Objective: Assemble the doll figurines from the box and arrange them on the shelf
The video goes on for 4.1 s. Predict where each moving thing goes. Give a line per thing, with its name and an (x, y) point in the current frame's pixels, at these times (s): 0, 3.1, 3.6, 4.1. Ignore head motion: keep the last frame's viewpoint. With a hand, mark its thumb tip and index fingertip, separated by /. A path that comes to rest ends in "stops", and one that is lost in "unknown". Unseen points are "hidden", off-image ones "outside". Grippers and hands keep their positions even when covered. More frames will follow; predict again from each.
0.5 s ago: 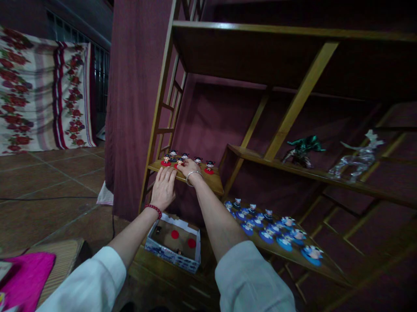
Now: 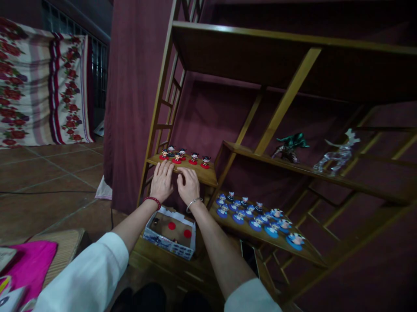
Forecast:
left hand: (171, 180)/(175, 165) (161, 224)/(161, 224) unknown
right hand: (181, 177)/(176, 171) (174, 235)/(170, 232) (172, 235)/(168, 232) (170, 237)/(167, 235)

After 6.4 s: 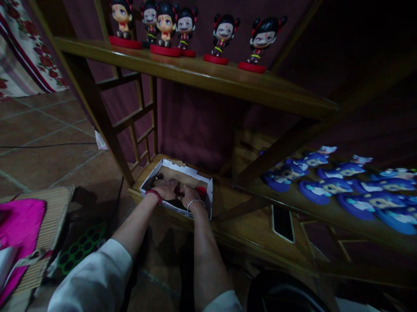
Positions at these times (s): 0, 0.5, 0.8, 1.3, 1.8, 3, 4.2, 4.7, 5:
small black-haired doll figure: (180, 194) (184, 190) (187, 188) (190, 184) (190, 179) (189, 179) stops
left hand: (176, 198)/(181, 186) (175, 192)/(183, 184) (176, 189)/(183, 179) (178, 188)/(182, 177) (180, 187)/(184, 175) (182, 185)/(184, 176) (185, 186)/(185, 179) stops
right hand: (180, 198)/(180, 193) (184, 192)/(182, 187) (186, 189)/(184, 184) (190, 185)/(188, 180) (188, 178)/(190, 174) (186, 180)/(188, 174) (184, 182)/(185, 177) stops

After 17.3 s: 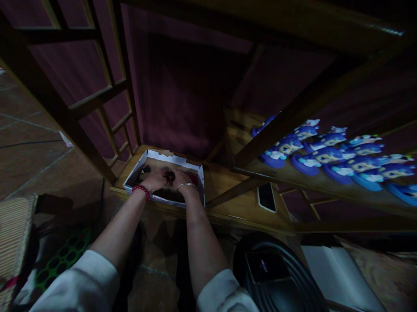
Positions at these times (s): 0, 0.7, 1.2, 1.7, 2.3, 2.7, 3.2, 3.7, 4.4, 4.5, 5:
small black-haired doll figure: (170, 177) (170, 178) (172, 175) (174, 168) (173, 165) (172, 165) (176, 170) (162, 223) hidden hidden hidden
round red doll base: hidden hidden (167, 179) (165, 168) (163, 166) (161, 166) (165, 173) (132, 248) hidden hidden hidden
right hand: (174, 181)/(170, 175) (173, 181)/(168, 175) (173, 179)/(169, 174) (170, 171)/(168, 168) (169, 169)/(165, 164) (166, 169)/(163, 164) (171, 173)/(166, 167) (151, 240)/(141, 220) unknown

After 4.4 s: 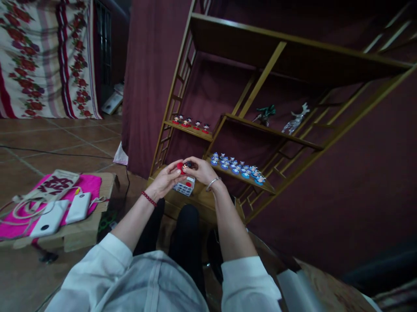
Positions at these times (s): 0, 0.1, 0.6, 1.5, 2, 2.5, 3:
small black-haired doll figure: (188, 166) (189, 165) (188, 172) (186, 177) (187, 179) (183, 174) (186, 168)
round red doll base: (180, 167) (181, 167) (181, 175) (179, 181) (180, 183) (179, 177) (182, 171)
left hand: (182, 171)/(184, 161) (182, 173)/(184, 162) (182, 181)/(184, 166) (181, 183)/(183, 177) (181, 184)/(183, 178) (179, 179)/(182, 173) (181, 172)/(184, 169)
right hand: (184, 169)/(182, 164) (184, 171)/(183, 165) (183, 176)/(183, 171) (182, 180)/(181, 178) (182, 182)/(182, 181) (181, 177)/(179, 175) (183, 171)/(182, 170)

